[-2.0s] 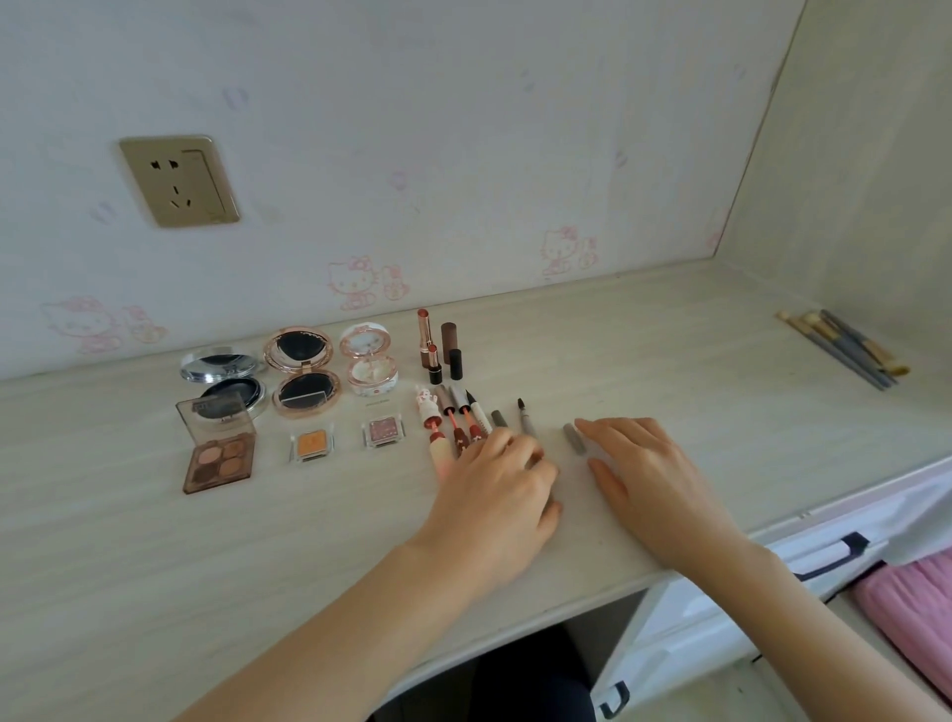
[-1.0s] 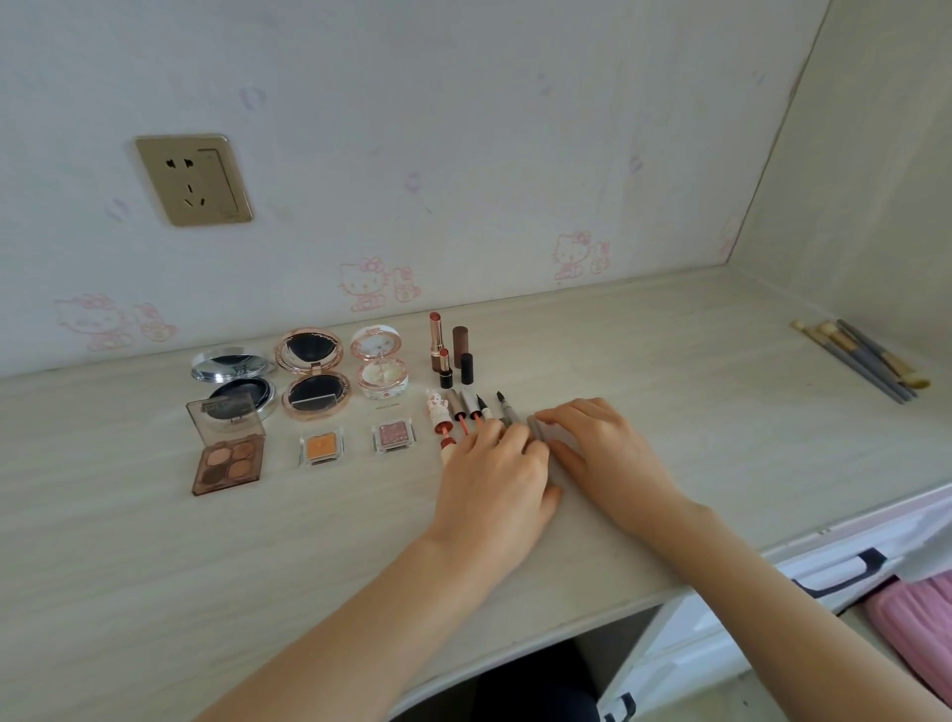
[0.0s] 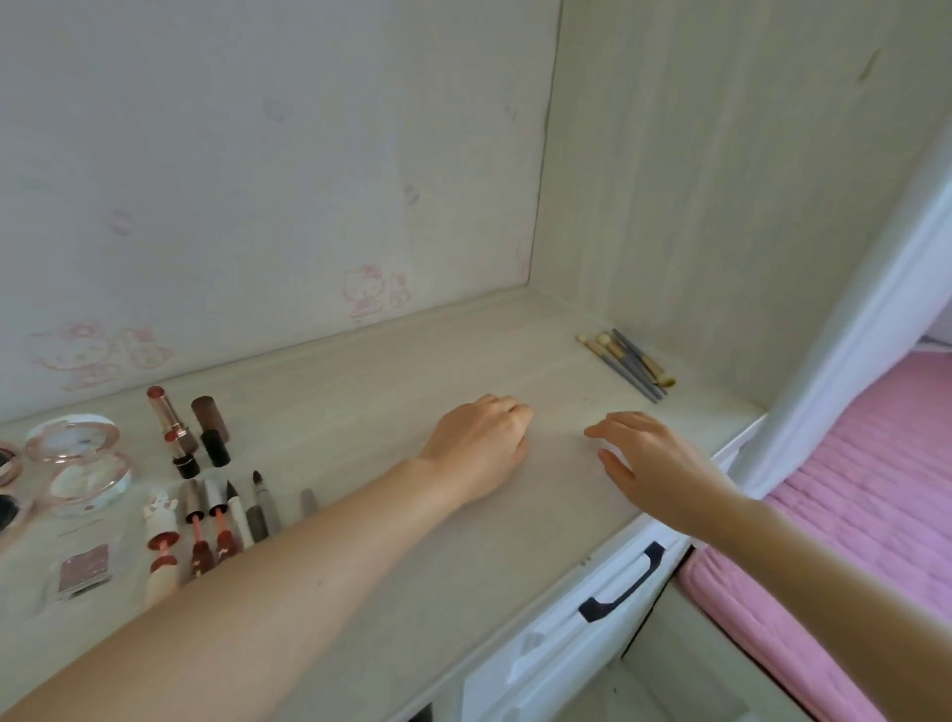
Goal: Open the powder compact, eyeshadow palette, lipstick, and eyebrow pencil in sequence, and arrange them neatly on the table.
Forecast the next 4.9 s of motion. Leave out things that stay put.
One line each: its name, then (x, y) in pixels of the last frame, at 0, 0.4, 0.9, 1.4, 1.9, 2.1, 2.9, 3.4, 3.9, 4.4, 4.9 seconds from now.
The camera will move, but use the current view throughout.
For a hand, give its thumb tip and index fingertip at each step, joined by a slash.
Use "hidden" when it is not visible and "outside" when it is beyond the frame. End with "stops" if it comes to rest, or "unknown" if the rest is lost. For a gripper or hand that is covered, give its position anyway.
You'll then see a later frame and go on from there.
pair of gray-handled fluffy makeup brushes: (619, 368) (619, 368) (625, 373) (605, 392) (592, 338) (587, 318) (596, 347) (618, 332) (581, 358) (471, 373) (288, 448)
large gray-handled makeup brush: (643, 357) (643, 357) (644, 359) (644, 357) (669, 351) (671, 354) (680, 360) (685, 365) (664, 367) (561, 368) (415, 410)
thin dark-tipped makeup brush: hidden hidden hidden (636, 363) (636, 363) (636, 363) (636, 363) (645, 376) (611, 366) (513, 375) (376, 437)
thin light-tipped makeup brush: hidden hidden hidden hidden hidden hidden (666, 380) (674, 380) (662, 395) (556, 366) (408, 408)
left hand: (518, 427)/(523, 418) (584, 383)/(588, 372) (618, 370)/(610, 354) (590, 356)/(589, 345) (569, 357)/(565, 347) (574, 340)/(569, 338) (596, 330)/(590, 344) (622, 349)/(609, 339) (611, 360)/(599, 358) (516, 369)/(507, 373) (358, 423)/(351, 430)
right hand: (602, 446)/(585, 426) (661, 381)/(651, 381) (647, 344)/(645, 334) (655, 357)/(653, 352) (655, 347)/(656, 357) (646, 349)/(653, 365) (647, 357)/(664, 368) (658, 363)/(671, 374) (646, 356)/(645, 369) (528, 349)/(521, 361) (360, 393)/(367, 406)

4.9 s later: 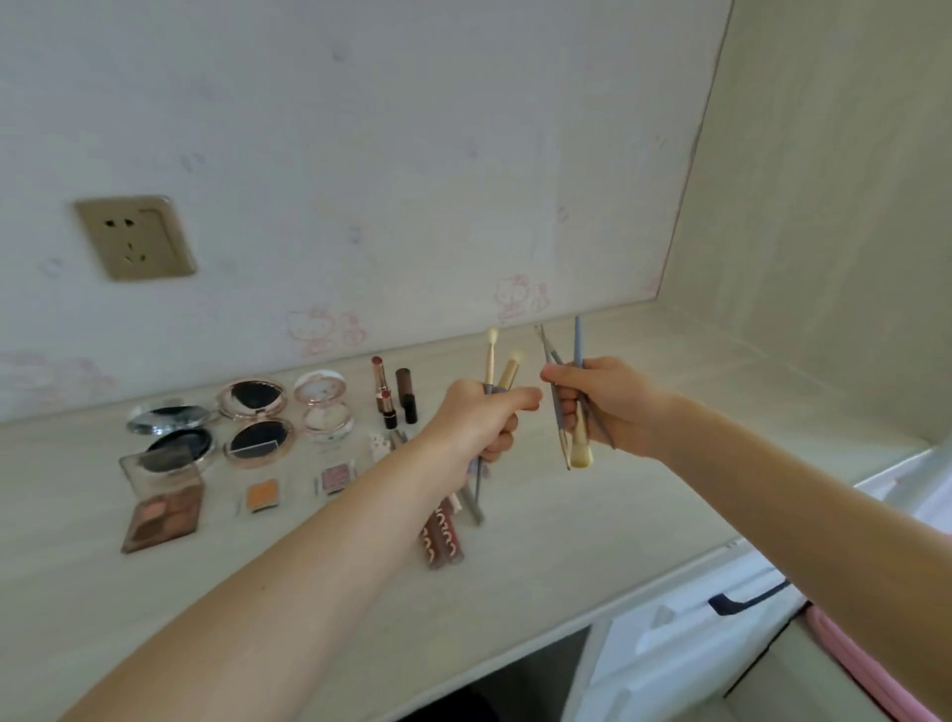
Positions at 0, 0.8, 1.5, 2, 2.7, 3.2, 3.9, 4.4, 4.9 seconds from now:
pair of gray-handled fluffy makeup brushes: (485, 409) (140, 570) (212, 610) (170, 627) (186, 646) (185, 646) (177, 645) stops
large gray-handled makeup brush: (580, 393) (335, 493) (350, 486) (342, 480) (313, 477) (251, 513) (261, 486) (265, 490) (262, 454)
thin dark-tipped makeup brush: (556, 408) (270, 515) (292, 512) (295, 519) (280, 512) (203, 563) (248, 556) (248, 556) (198, 588)
thin light-tipped makeup brush: (577, 390) (341, 466) (349, 466) (329, 464) (303, 467) (230, 517) (252, 497) (269, 513) (264, 499)
left hand: (540, 396)/(529, 402) (211, 497)/(246, 510) (250, 590)/(274, 565) (209, 622)/(235, 567) (204, 644)/(233, 608) (207, 648)/(225, 615) (197, 646)/(209, 618) (209, 628)/(200, 550) (207, 639)/(199, 594)
right hand: (538, 374)/(543, 385) (268, 481)/(280, 484) (289, 482)/(290, 492) (277, 501)/(292, 505) (262, 493)/(263, 518) (217, 551)/(228, 553) (229, 530)/(243, 516) (239, 538)/(249, 511) (199, 495)/(228, 500)

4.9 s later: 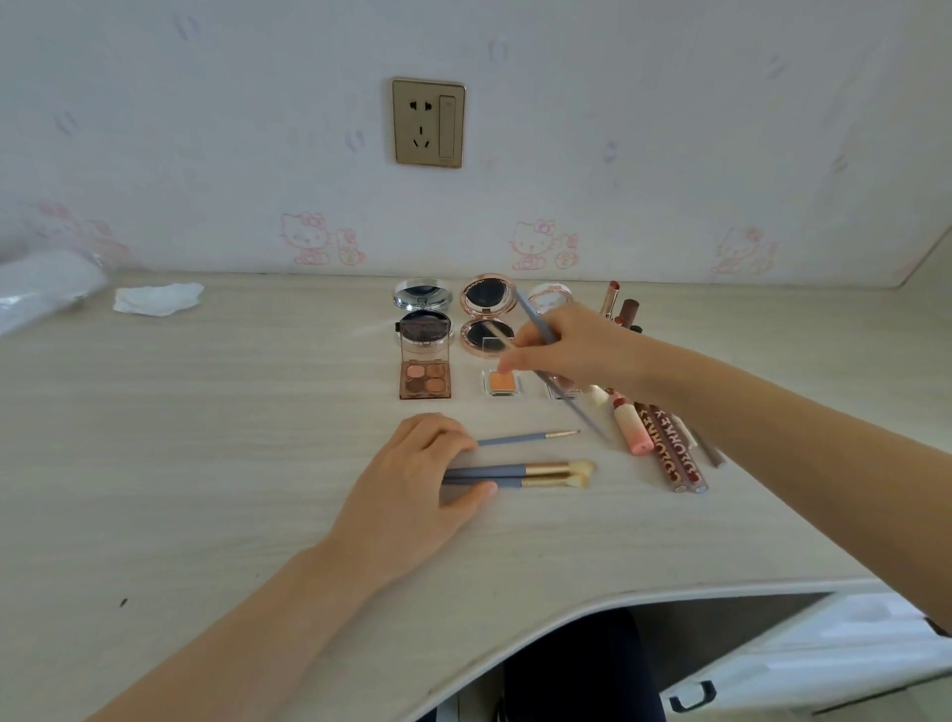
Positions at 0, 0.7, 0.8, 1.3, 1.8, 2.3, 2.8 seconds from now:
pair of gray-handled fluffy makeup brushes: (495, 475) (495, 475) (495, 475) (495, 475) (490, 478) (498, 448) (503, 448)
large gray-handled makeup brush: (556, 342) (624, 368) (611, 368) (516, 491) (510, 508) (507, 459) (506, 464)
thin light-tipped makeup brush: (550, 383) (497, 397) (499, 403) (499, 428) (506, 429) (506, 420) (498, 425)
left hand: (491, 483)/(476, 447) (461, 411)/(474, 408) (463, 411)/(475, 409) (468, 419)/(480, 413) (488, 483)/(487, 423) (455, 451)/(492, 417) (493, 517)/(484, 419)
right hand: (495, 365)/(520, 375) (588, 325)/(582, 331) (591, 360)/(575, 367) (530, 487)/(488, 441) (515, 509)/(513, 467) (531, 464)/(528, 423) (523, 462)/(511, 402)

